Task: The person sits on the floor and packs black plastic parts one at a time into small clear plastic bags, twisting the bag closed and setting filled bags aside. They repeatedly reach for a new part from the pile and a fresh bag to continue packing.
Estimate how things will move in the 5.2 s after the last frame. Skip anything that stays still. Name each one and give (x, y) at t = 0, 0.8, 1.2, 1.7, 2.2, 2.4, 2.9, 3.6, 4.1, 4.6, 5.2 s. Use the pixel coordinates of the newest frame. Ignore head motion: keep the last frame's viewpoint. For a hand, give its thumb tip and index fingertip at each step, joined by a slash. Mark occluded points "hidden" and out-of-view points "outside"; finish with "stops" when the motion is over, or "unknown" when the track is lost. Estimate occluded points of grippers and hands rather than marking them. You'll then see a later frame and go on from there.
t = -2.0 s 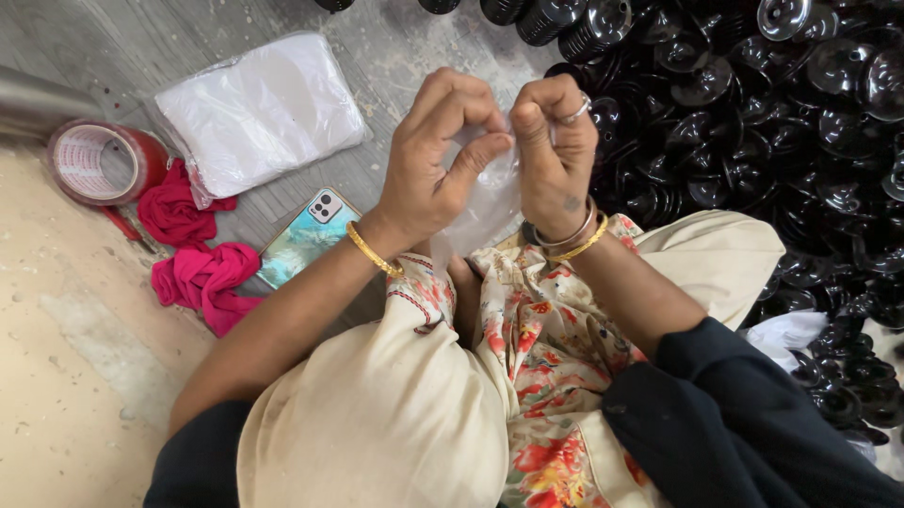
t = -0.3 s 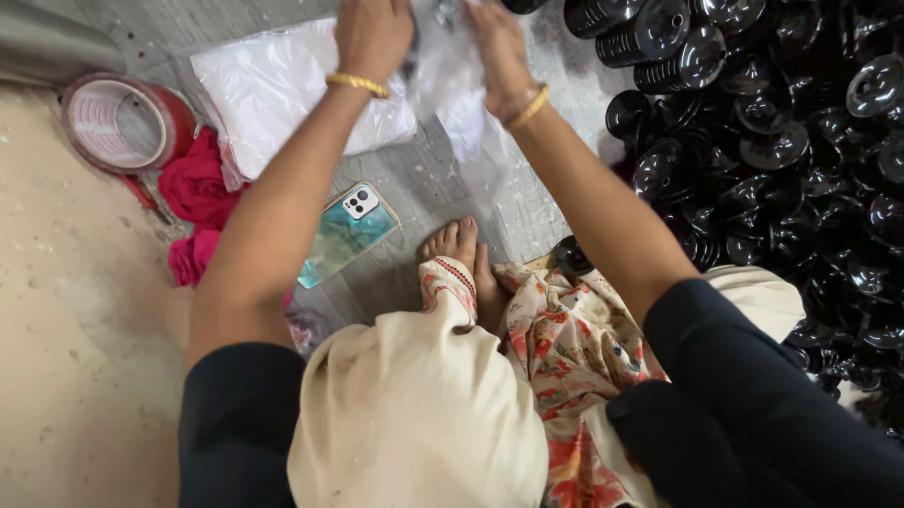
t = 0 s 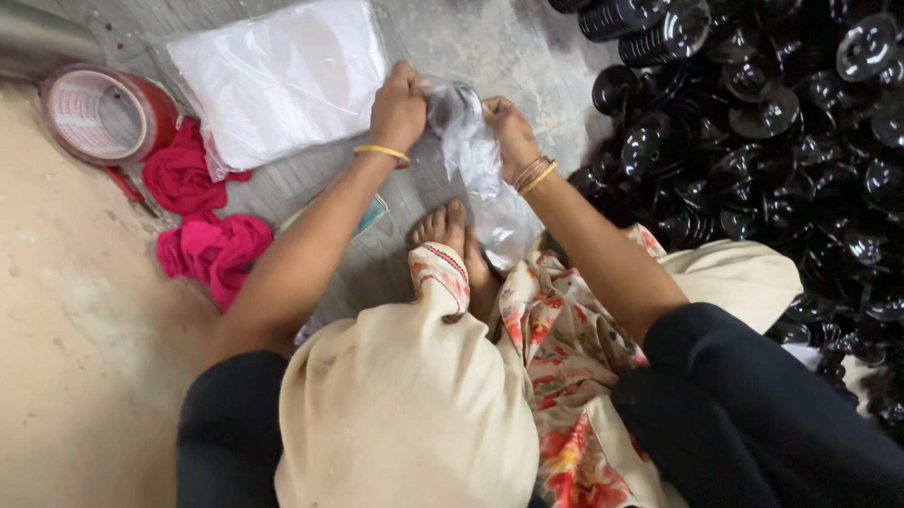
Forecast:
stack of black plastic discs: (446, 110) (505, 93) (498, 152) (527, 147) (527, 177) (516, 174) (525, 166) (544, 171) (552, 143) (557, 140) (546, 158)
small clear plastic bag: (446, 110) (502, 104) (498, 149) (531, 145) (527, 174) (516, 174) (525, 166) (547, 169) (552, 143) (557, 143) (546, 158)
bunch of clear plastic bags: (492, 198) (549, 202) (691, 135) (585, 205) (560, 241) (556, 249) (554, 237) (575, 234) (567, 237) (553, 222) (554, 228)
left hand: (423, 79)/(417, 79) (475, 124)/(476, 118) (489, 131)/(490, 110) (499, 159)/(512, 154) (530, 180)/(536, 175) (528, 161)/(531, 144) (525, 152)/(537, 143) (533, 175)/(541, 156) (533, 166)/(543, 148) (527, 167)/(550, 152) (516, 168)/(539, 151)
right hand: (475, 100)/(469, 99) (540, 134)/(539, 141) (576, 135)/(561, 117) (581, 105)/(579, 116) (545, 145)/(536, 142) (542, 145)/(532, 153) (547, 152)/(542, 155) (550, 175)/(587, 126) (539, 174)/(581, 134) (567, 156)/(591, 114) (578, 157)/(580, 157)

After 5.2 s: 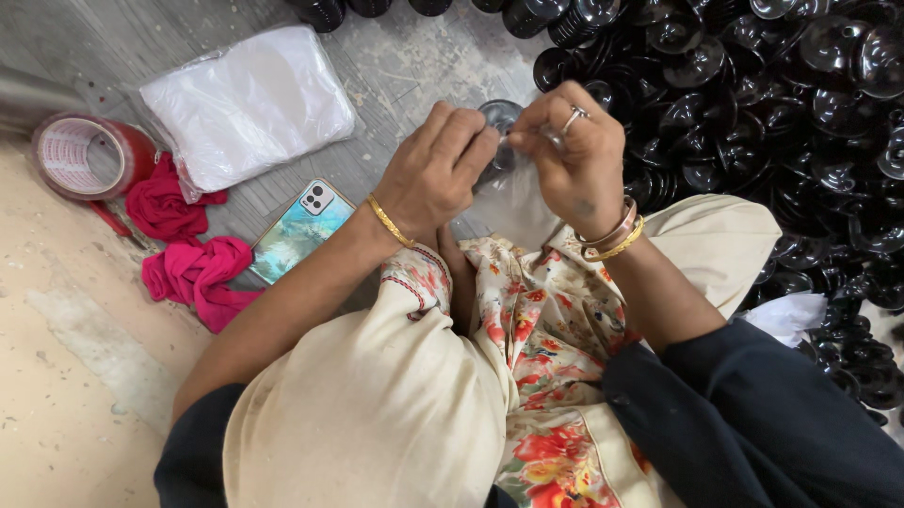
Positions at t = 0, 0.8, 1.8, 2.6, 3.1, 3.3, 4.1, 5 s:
stack of black plastic discs: (497, 137) (490, 163) (480, 170) (497, 191) (493, 143) (497, 148) (484, 156) (496, 132)
small clear plastic bag: (497, 137) (490, 163) (480, 168) (497, 188) (496, 140) (497, 146) (487, 156) (496, 132)
bunch of clear plastic bags: (520, 205) (524, 228) (505, 223) (560, 227) (636, 149) (532, 229) (606, 181) (526, 194)
left hand: (472, 152)/(487, 129) (493, 152)/(499, 142) (496, 146)/(493, 129) (482, 167)/(504, 148) (495, 158)/(504, 141) (483, 166)/(501, 147) (479, 177)/(494, 162) (458, 144)/(461, 133)
right hand: (530, 133)/(529, 131) (507, 144)/(510, 146) (504, 138)/(512, 140) (519, 161)/(526, 107) (522, 135)/(542, 98) (529, 140)/(524, 111) (522, 171)/(521, 167) (546, 107)/(547, 116)

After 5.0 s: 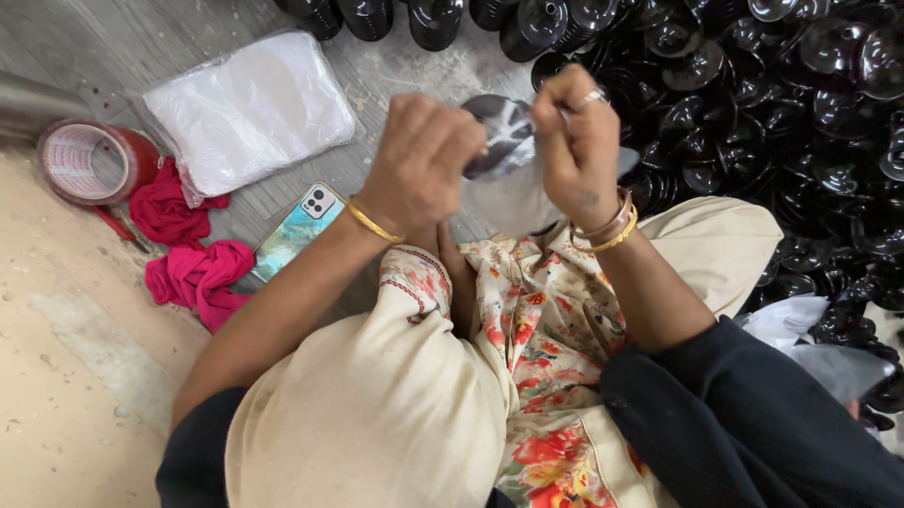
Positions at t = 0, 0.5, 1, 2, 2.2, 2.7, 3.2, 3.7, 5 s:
stack of black plastic discs: (315, 16) (315, 16) (363, 75) (415, 139) (409, 139) (409, 139) (409, 139) (409, 139) (454, 127)
small clear plastic bag: hidden hidden hidden hidden hidden (502, 210) (489, 225) (450, 199) (453, 121)
bunch of clear plastic bags: (525, 198) (515, 199) (511, 202) (528, 207) (523, 204) (506, 231) (496, 253) (502, 240) (642, 97)
right hand: (545, 110)/(546, 120) (536, 153)/(545, 104) (539, 125)/(555, 111) (540, 124)/(551, 117) (541, 119)/(551, 122) (531, 127)/(538, 129) (530, 137)/(536, 160) (472, 148)/(493, 159) (498, 124)/(496, 107)

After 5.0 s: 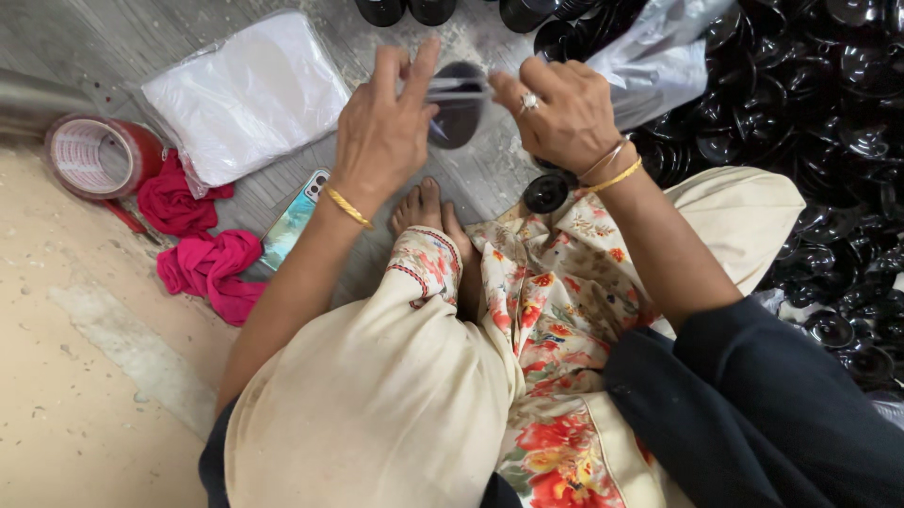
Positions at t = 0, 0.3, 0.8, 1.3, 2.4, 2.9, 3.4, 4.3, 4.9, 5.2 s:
stack of black plastic discs: (455, 104) (456, 103) (485, 174) (487, 167) (517, 89) (496, 98) (508, 90) (494, 110) (500, 112) (496, 102)
small clear plastic bag: (455, 99) (457, 99) (486, 168) (489, 162) (516, 91) (496, 102) (507, 92) (494, 113) (500, 114) (498, 106)
bunch of clear plastic bags: (653, 63) (647, 98) (549, 213) (549, 215) (647, 90) (618, 133) (506, 193) (515, 204) (516, 182) (538, 178)
left hand: (429, 109)/(428, 70) (416, 108)/(424, 90) (483, 179)/(496, 168) (484, 161)/(500, 155) (479, 130)/(493, 109) (487, 137)/(491, 121) (478, 140)/(486, 116) (466, 149)/(481, 124) (459, 145)/(482, 120) (467, 157)/(483, 137)
right hand: (501, 100)/(499, 83) (519, 95)/(513, 89) (501, 106)/(498, 117) (498, 124)/(495, 127) (511, 125)/(516, 113) (507, 130)/(508, 94) (499, 135)/(519, 107) (510, 127)/(517, 128) (546, 115)/(541, 109) (526, 92)/(535, 93)

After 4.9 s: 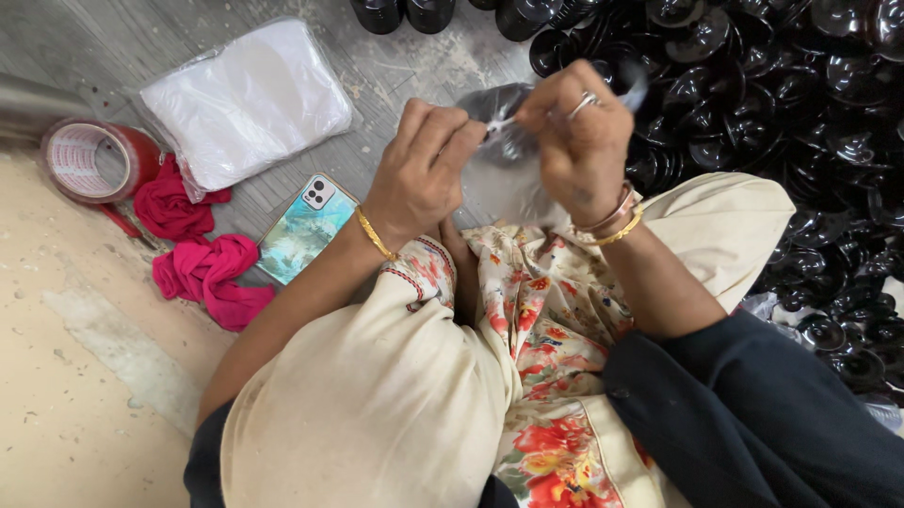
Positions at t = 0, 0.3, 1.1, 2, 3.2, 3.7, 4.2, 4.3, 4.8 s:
stack of black plastic discs: (496, 117) (492, 108) (485, 172) (466, 110) (498, 116) (409, 97) hidden hidden hidden
small clear plastic bag: (496, 120) (493, 112) (485, 168) (470, 111) (498, 119) (409, 94) hidden hidden hidden
bunch of clear plastic bags: (511, 186) (534, 182) (548, 215) (630, 172) (648, 122) (544, 208) (558, 218) (561, 216) (544, 192)
left hand: (456, 150)/(478, 126) (463, 162)/(479, 142) (478, 147)/(491, 135) (483, 161)/(500, 144) (458, 151)/(461, 134) (394, 95)/(384, 96) unknown
right hand: (541, 121)/(536, 115) (522, 98)/(530, 100) (507, 140)/(520, 105) (516, 138)/(515, 119) (530, 125)/(538, 130) (543, 123)/(547, 117) (551, 152)/(550, 148) (550, 142)/(552, 144) (548, 98)/(559, 98)

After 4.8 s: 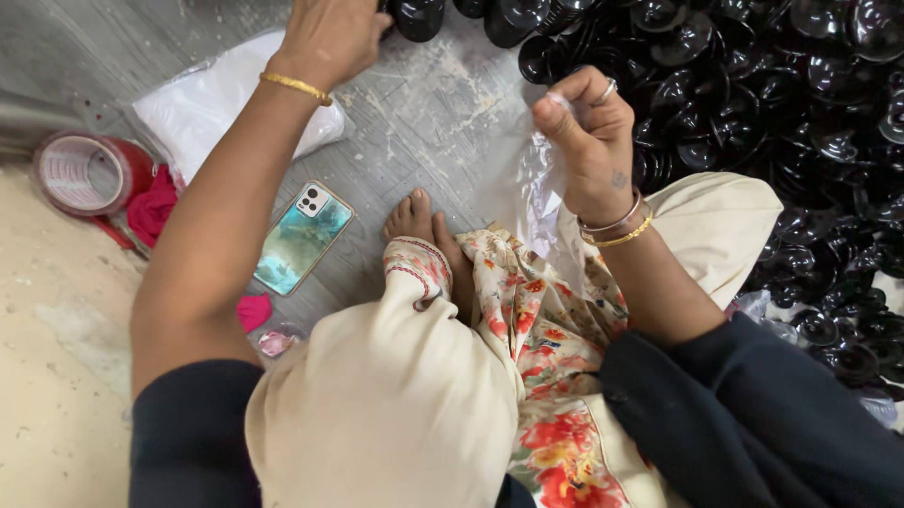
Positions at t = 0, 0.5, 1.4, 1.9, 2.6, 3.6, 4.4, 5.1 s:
stack of black plastic discs: (370, 18) (393, 81) (417, 120) (417, 120) (430, 143) (443, 114) (475, 206) (473, 149)
small clear plastic bag: hidden hidden (475, 189) (446, 163) (426, 154) (444, 109) (476, 202) (475, 153)
bunch of clear plastic bags: (537, 195) (540, 191) (487, 245) (533, 167) (504, 183) (670, 76) (528, 237) (555, 179)
left hand: (384, 24)/(367, 13) (399, 109)/(392, 57) (441, 128)/(436, 150) (397, 123)/(392, 117) (394, 120)/(409, 123) (409, 120)/(413, 108) (477, 184)/(486, 177) (453, 156)/(470, 145)
right hand: (538, 103)/(548, 102) (554, 99)/(550, 118) (514, 122)/(528, 154) (472, 122)/(487, 130) (440, 115)/(442, 128) (505, 112)/(493, 99) (485, 154)/(475, 153) (501, 126)/(491, 144)

